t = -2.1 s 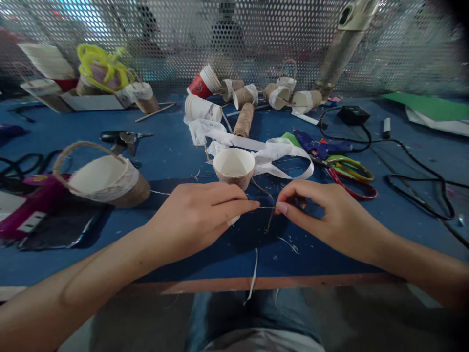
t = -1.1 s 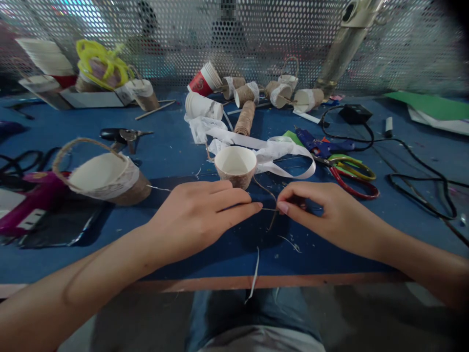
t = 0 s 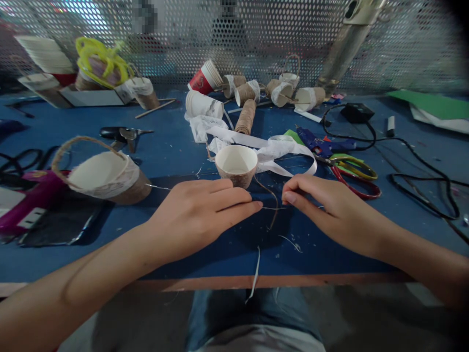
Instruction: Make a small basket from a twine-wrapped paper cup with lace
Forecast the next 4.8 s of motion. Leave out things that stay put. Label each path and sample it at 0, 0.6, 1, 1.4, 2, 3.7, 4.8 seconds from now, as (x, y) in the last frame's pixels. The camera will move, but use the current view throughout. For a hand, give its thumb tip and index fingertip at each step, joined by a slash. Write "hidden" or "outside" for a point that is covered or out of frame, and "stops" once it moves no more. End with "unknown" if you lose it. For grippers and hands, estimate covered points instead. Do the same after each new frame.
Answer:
scissors with red and yellow handles: (342, 167) (342, 167) (342, 167) (342, 167) (342, 167) (342, 167) (421, 169)
right hand: (286, 194)/(287, 204) (283, 206)/(284, 213) (284, 204)/(285, 215) (285, 203)/(287, 212) (286, 197)/(286, 206) (332, 175)/(319, 173) (377, 192)/(356, 186)

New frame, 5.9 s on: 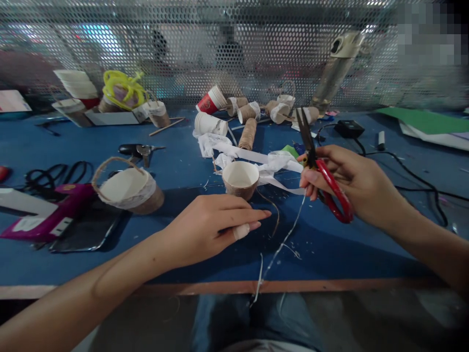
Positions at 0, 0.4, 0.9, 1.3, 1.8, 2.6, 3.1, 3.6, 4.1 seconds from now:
scissors with red and yellow handles: (318, 168) (281, 179) (271, 182) (278, 177) (289, 171) (362, 164) (383, 141) (330, 165) (337, 158)
thin silver wire: (281, 246) (271, 254) (254, 252) (262, 240) (260, 237) (251, 224) (252, 219) (258, 224) (257, 230)
left hand: (250, 224)/(269, 220) (246, 227)/(273, 224) (260, 247)/(270, 232) (264, 257)/(276, 240) (261, 251)/(281, 234) (254, 231)/(270, 219) (252, 224)/(266, 222) (257, 233)/(273, 229) (259, 243)/(281, 231)
right hand: (301, 179)/(303, 167) (269, 194)/(270, 178) (258, 193)/(259, 186) (266, 187)/(265, 177) (275, 176)/(276, 169) (362, 184)/(330, 164) (388, 145)/(356, 135) (301, 183)/(309, 164) (327, 163)/(314, 154)

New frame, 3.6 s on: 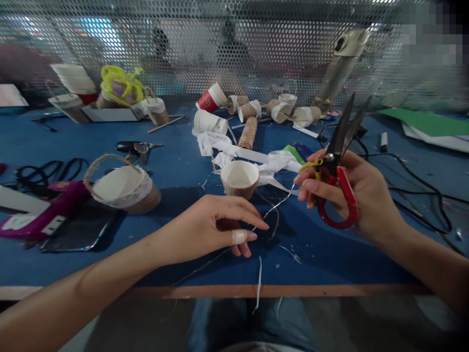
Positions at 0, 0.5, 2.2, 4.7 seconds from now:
scissors with red and yellow handles: (333, 166) (341, 159) hidden (311, 254)
thin silver wire: (256, 227) (255, 233) (253, 217) (272, 228)
left hand: (255, 236)/(272, 233) (258, 247)/(280, 235) (259, 238)/(276, 197) (275, 272)/(295, 213)
right hand: (302, 185)/(311, 165) (331, 164)/(317, 154) unknown

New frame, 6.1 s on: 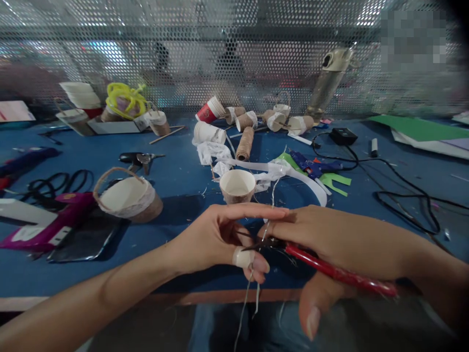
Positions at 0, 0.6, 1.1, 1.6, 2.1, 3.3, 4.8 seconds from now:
scissors with red and yellow handles: (300, 254) (302, 263) (303, 272) (297, 267) (293, 270) (290, 270) (288, 260)
thin silver wire: (265, 233) (271, 238) (275, 243) (268, 245) (265, 249) (273, 245) (285, 212)
left hand: (271, 275)/(286, 215) (271, 287)/(296, 231) (268, 294)/(298, 242) (270, 292)/(291, 239) (267, 295)/(291, 238) (262, 288)/(289, 235) (263, 289)/(284, 229)
right hand: (280, 280)/(275, 261) (283, 284)/(263, 262) (288, 274)/(259, 267) (271, 330)/(257, 282) (260, 319)/(263, 269) (256, 304)/(267, 268) (252, 295)/(271, 259)

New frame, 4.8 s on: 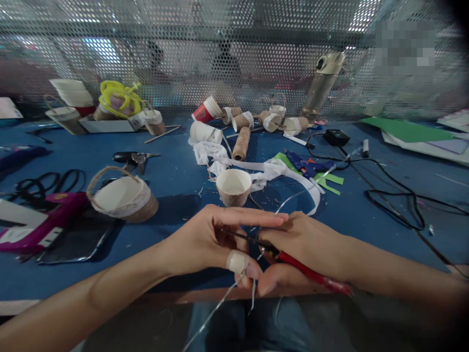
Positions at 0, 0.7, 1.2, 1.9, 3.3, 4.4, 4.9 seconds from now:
scissors with red and yellow handles: (282, 256) (296, 210) (289, 194) stops
thin silver wire: (278, 209) (256, 176) (268, 182) (268, 198) (265, 201) (271, 224) (255, 221)
thin silver wire piece: hidden (214, 273) (218, 270) (207, 264) (229, 242) (241, 249) (241, 249)
left hand: (257, 284)/(278, 225) (249, 236)/(258, 186) (252, 245)/(267, 199) (239, 231)/(263, 205) (232, 200)/(230, 182) (229, 197)/(228, 183) (240, 215)/(247, 212)
right hand: (246, 291)/(266, 256) (291, 212)/(291, 207) (279, 224)/(270, 221) (275, 209)/(273, 209) (268, 210)/(268, 220) (264, 213)/(270, 225) (265, 234)/(266, 243)

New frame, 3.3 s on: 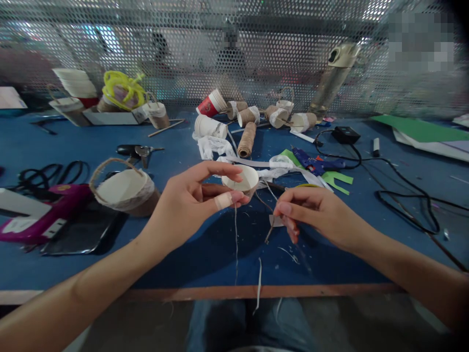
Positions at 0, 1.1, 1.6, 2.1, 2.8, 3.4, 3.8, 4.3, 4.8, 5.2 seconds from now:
twine-wrapped paper cup: (242, 183) (242, 183) (242, 183) (242, 183) (242, 183) (241, 179) (224, 172) (224, 174) (217, 174) (217, 174)
thin silver wire: (275, 198) (281, 222) (264, 218) (264, 219) (273, 213) (261, 219) (257, 229) (259, 232) (262, 236) hidden
thin silver wire piece: (237, 240) (250, 248) stops
left hand: (240, 196)/(239, 177) (237, 192)/(237, 178) (248, 212)/(257, 209) (249, 219)/(259, 221) (251, 222)/(251, 221) (232, 202)/(256, 197) (222, 190)/(239, 187) (240, 206)/(251, 201) (242, 219)/(266, 215) (251, 226)/(268, 224)
right hand: (278, 207)/(277, 218) (274, 211)/(280, 223) (274, 233)/(274, 242) (274, 230)/(265, 231) (282, 217)/(278, 224) (281, 222)/(268, 224) (271, 229)/(265, 232) (271, 230)/(262, 231) (271, 233)/(263, 236) (275, 238)/(264, 243)

